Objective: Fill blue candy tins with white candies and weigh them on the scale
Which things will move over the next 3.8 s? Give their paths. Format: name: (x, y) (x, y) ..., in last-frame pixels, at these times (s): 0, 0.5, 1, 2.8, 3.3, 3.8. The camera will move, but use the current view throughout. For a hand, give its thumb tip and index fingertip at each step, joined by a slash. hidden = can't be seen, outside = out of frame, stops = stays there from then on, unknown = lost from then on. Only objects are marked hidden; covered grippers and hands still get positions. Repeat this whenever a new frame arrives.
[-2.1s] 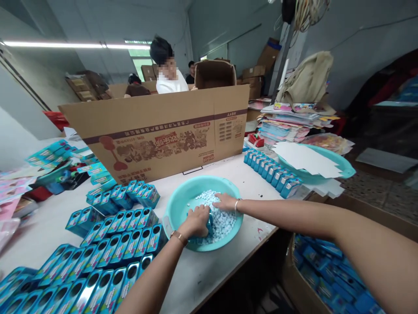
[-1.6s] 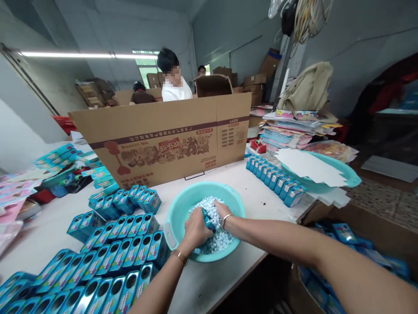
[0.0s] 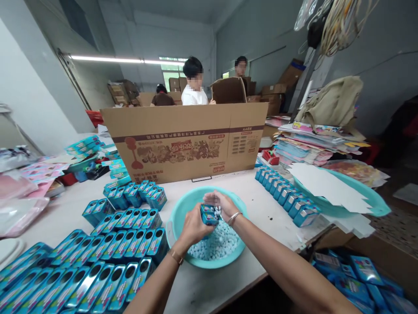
pair of blue candy tins: (209, 215) (202, 228) (206, 236) (207, 210) (210, 211) (212, 213)
left hand: (213, 225)/(207, 208) (194, 238)/(206, 223) (197, 242)/(208, 226) (211, 223)/(206, 205) unknown
right hand: (211, 188)/(207, 197) (214, 216)/(218, 206) (206, 221)/(208, 221) (210, 187)/(206, 196) (214, 186)/(210, 196) (217, 188)/(212, 197)

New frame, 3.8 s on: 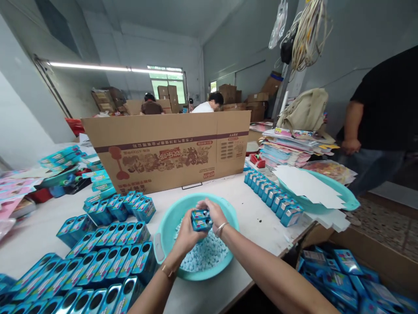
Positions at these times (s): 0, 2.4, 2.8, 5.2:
pair of blue candy tins: (201, 221) (200, 232) (203, 235) hidden
left hand: (204, 234)/(198, 212) (205, 247)/(194, 220) (208, 247)/(197, 221) unknown
right hand: (206, 195)/(201, 205) (210, 198)/(211, 206) (204, 203)/(206, 206) outside

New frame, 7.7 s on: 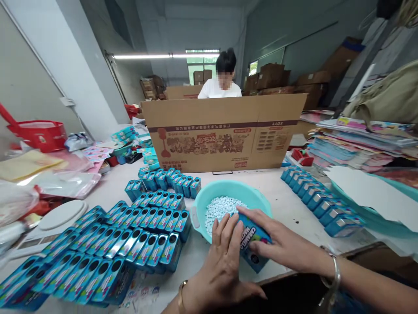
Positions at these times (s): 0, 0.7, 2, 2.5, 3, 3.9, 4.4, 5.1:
pair of blue candy tins: (251, 240) (198, 192) (230, 225) (226, 202) (227, 203) (228, 208) (223, 206) (216, 202)
left hand: (264, 286)/(242, 225) (207, 197)/(196, 188) (223, 233)/(227, 219) (230, 214)/(221, 194) (229, 215)/(223, 196) (229, 219)/(224, 199) unknown
right hand: (254, 247)/(238, 213) (221, 198)/(221, 197) (238, 203)/(235, 203) (240, 185)/(240, 187) (243, 185)/(236, 189) (241, 182)/(233, 187) (218, 227)/(226, 220) (236, 195)/(236, 199)

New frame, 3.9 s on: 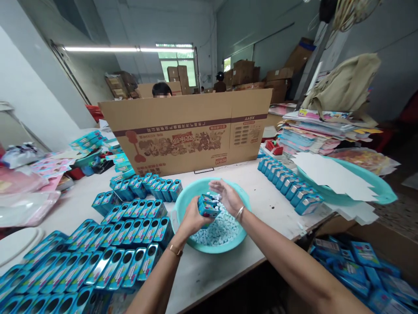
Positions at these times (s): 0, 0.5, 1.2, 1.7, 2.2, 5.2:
pair of blue candy tins: (208, 206) (203, 204) (196, 202) (209, 206) (209, 203) (215, 207)
right hand: (219, 178)/(212, 184) (201, 226)/(208, 218) (216, 191)/(216, 196) (220, 179)/(214, 187) (222, 175)/(215, 186) (219, 183)/(217, 187)

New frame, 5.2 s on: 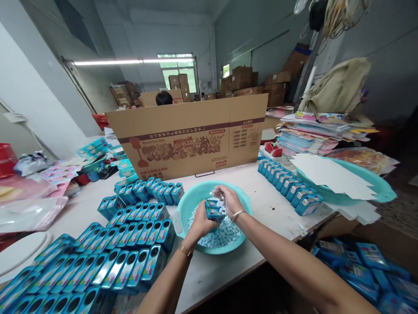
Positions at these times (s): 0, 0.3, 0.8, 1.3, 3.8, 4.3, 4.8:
pair of blue candy tins: (215, 209) (213, 212) (215, 212) (213, 223) hidden hidden hidden
blue candy tin: hidden hidden hidden hidden outside outside (349, 300)
left hand: (218, 223)/(213, 206) (220, 224)/(213, 205) (221, 225)/(214, 203) (221, 233)/(209, 207) unknown
right hand: (218, 185)/(217, 189) (220, 184)/(218, 190) (218, 184)/(216, 191) (228, 187)/(214, 191) outside unknown

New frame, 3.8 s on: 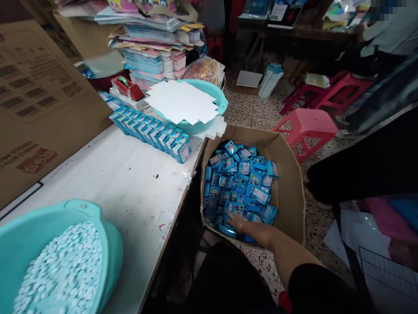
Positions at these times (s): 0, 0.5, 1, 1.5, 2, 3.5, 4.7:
blue candy tin: (227, 230) (226, 223) (224, 212) outside outside hidden outside
blue candy tin: hidden hidden (236, 195) outside hidden outside (33, 302)

